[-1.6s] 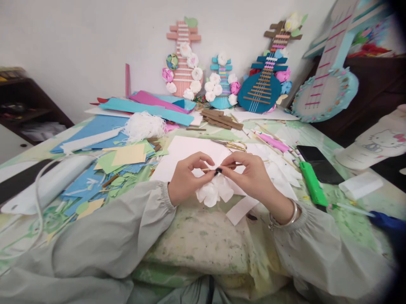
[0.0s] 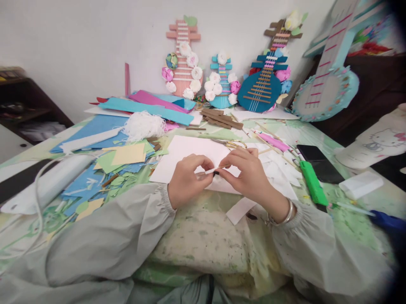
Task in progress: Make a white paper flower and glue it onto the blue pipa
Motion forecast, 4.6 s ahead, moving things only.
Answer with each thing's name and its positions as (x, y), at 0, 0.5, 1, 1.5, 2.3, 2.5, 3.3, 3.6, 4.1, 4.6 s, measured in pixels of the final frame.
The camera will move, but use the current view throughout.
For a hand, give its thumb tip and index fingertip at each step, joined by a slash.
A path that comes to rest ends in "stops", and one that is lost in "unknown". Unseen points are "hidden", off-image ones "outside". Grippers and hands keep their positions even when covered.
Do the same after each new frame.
white paper flower: (213, 177) (213, 175) (213, 171) (213, 168) (210, 171) (210, 169) (215, 165) (215, 164) (214, 170) (213, 171)
left hand: (210, 173)/(212, 171) (210, 172)/(211, 171) (208, 168)/(210, 170) (209, 170)/(211, 167) (203, 160)/(202, 162) (203, 159)/(201, 160) (215, 170)/(215, 163) (210, 170)/(210, 166) (207, 170)/(208, 171) (204, 171)/(207, 171)
right hand: (217, 169)/(222, 170) (217, 167)/(221, 170) (215, 169)/(228, 172) (216, 167)/(228, 172) (215, 167)/(228, 171) (215, 167)/(227, 170) (220, 162)/(232, 167) (218, 164)/(228, 169) (216, 167)/(226, 172) (215, 167)/(225, 170)

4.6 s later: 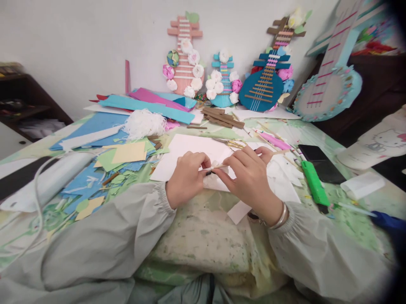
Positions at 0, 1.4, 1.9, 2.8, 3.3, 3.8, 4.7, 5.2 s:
left hand: (205, 170)/(208, 170) (217, 166)/(209, 148) (219, 168)/(210, 151) (217, 171)/(212, 155) (218, 171)/(214, 156) (218, 171)/(214, 156) (217, 165)/(214, 162) (216, 168)/(211, 172)

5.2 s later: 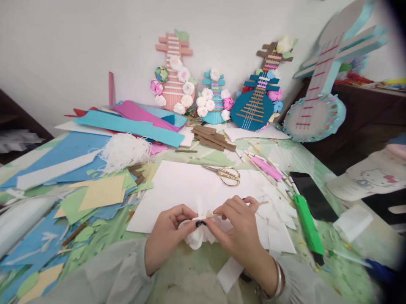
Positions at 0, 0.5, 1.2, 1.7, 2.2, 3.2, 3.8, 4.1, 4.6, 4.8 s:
white paper flower: (201, 228) (204, 225) (199, 226) (204, 224) (205, 226) (194, 234) (192, 234) stops
thin wooden stick: (222, 215) (224, 211) (221, 212) (225, 211) (225, 214) (222, 216) (221, 215) (222, 215) (226, 210) (230, 205)
left hand: (204, 221)/(198, 221) (203, 221)/(195, 218) (202, 224)/(195, 216) (200, 218)/(201, 216) (204, 222)/(200, 221) (205, 229)/(206, 218) (203, 220)/(197, 216) (203, 224)/(198, 216) (201, 222)/(196, 215) (199, 220)/(194, 212)
right hand: (208, 215)/(217, 220) (208, 213)/(218, 217) (206, 214)/(216, 217) (207, 210)/(217, 218) (206, 215)/(218, 217) (204, 223)/(216, 225) (204, 221)/(217, 222) (204, 221)/(218, 221) (211, 215)/(218, 218) (225, 210)/(232, 211)

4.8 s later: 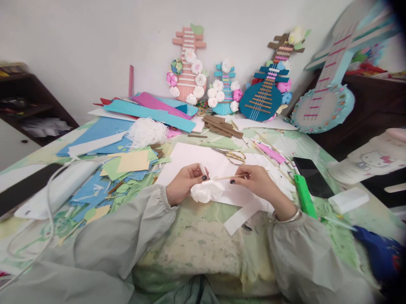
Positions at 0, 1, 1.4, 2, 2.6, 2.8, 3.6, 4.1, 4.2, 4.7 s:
white paper flower: (204, 190) (211, 198) (212, 197) (212, 195) (213, 193) (212, 195) (212, 193) (213, 197) stops
thin wooden stick: (236, 177) (232, 170) (232, 170) (227, 171) (224, 169) (222, 170) (229, 168) (230, 178) (230, 179) (233, 182)
left hand: (212, 178)/(207, 177) (220, 185)/(216, 186) (218, 181)/(216, 185) (217, 181)/(209, 181) (216, 177)/(208, 179) (217, 178)/(208, 179) (214, 179)/(209, 176) (216, 183)/(215, 177) stops
right hand: (232, 179)/(237, 181) (215, 183)/(218, 182) (218, 180)/(220, 183) (213, 183)/(220, 183) (214, 181)/(221, 184) (215, 182)/(221, 185) (230, 169)/(222, 176) (229, 180)/(218, 175) (226, 180)/(218, 177) (226, 180)/(213, 176)

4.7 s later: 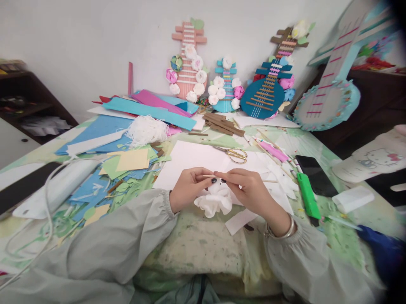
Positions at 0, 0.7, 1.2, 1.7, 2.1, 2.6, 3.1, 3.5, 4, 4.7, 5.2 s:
white paper flower: (214, 198) (216, 195) (216, 197) (218, 199) (217, 201) (218, 201) (218, 200) (218, 197) (216, 195) (217, 193) (217, 186)
left hand: (219, 180)/(216, 177) (218, 180)/(217, 179) (217, 186)/(218, 179) (221, 183)/(220, 182) (218, 180)/(218, 183) (218, 184)/(220, 183) (217, 185)/(220, 183) (215, 185)/(219, 184) (214, 188)/(217, 184) stops
right hand: (228, 179)/(214, 175) (225, 180)/(220, 179) (223, 181)/(221, 183) (224, 180)/(225, 184) stops

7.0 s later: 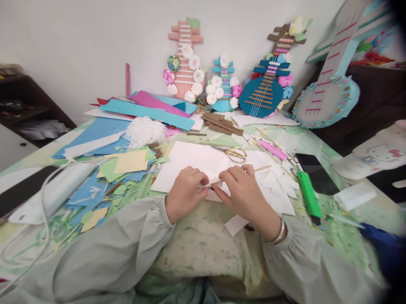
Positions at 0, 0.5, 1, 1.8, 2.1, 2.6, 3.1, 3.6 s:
thin wooden stick: (233, 178) (235, 182) (237, 185) (240, 185) (240, 186) (240, 187) (226, 152) (206, 145)
left hand: (202, 186)/(207, 186) (206, 183)/(208, 187) (208, 182)/(209, 187) (211, 183)/(212, 186) (211, 184)/(211, 186) (208, 183)/(208, 187) (210, 181)/(206, 181) (213, 184)/(209, 180)
right hand: (216, 184)/(221, 183) (217, 183)/(225, 186) (217, 184)/(226, 187) (219, 183)/(230, 187) (219, 182)/(229, 186) (218, 184)/(226, 190) (242, 169)/(249, 156) (235, 160)/(226, 164)

